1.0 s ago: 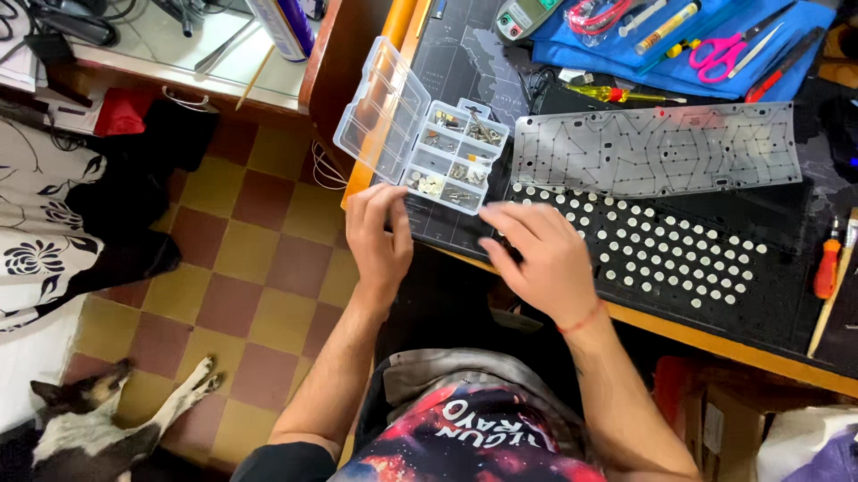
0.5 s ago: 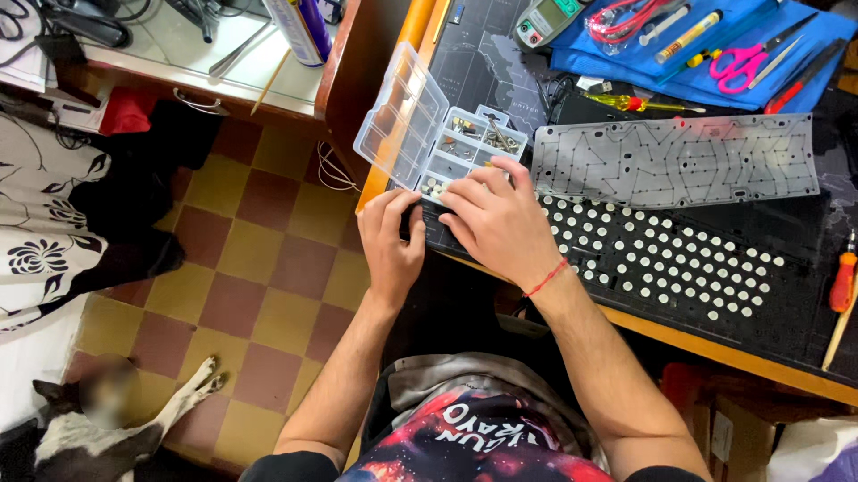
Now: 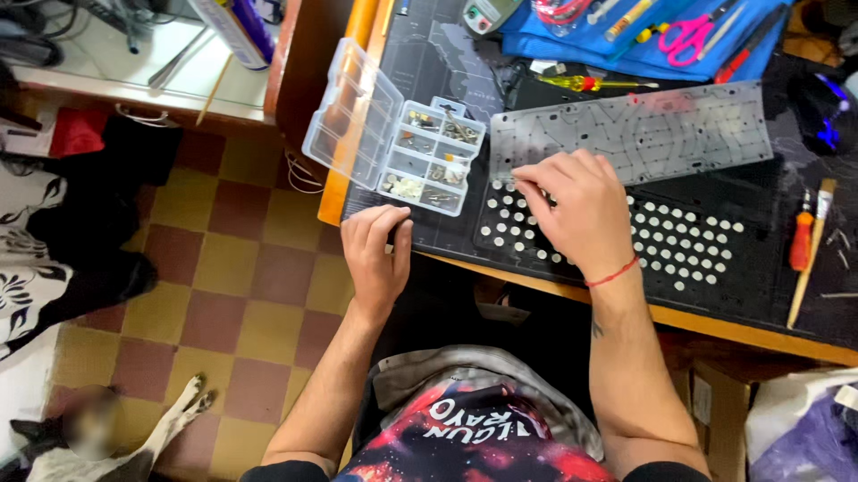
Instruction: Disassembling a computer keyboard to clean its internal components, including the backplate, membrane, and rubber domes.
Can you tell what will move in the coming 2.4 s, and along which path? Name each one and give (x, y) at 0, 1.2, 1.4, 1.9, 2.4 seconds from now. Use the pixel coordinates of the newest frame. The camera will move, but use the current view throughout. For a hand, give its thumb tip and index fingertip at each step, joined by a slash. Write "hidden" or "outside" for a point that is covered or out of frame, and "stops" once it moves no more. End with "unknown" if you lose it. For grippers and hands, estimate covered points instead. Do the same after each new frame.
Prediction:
small white rubber dome: (511, 185) (447, 174) hidden hidden hidden
small white rubber dome: (485, 230) (485, 230) (485, 230) (489, 209) (473, 191)
left hand: (408, 219)/(408, 209) (386, 212)/(380, 210) (387, 217)/(389, 211) (400, 219)/(407, 210) (401, 219)/(407, 208)
right hand: (520, 181)/(518, 178) (456, 181)/(453, 182) (491, 212)/(492, 213) (496, 201)/(495, 206) (480, 187)/(474, 191)

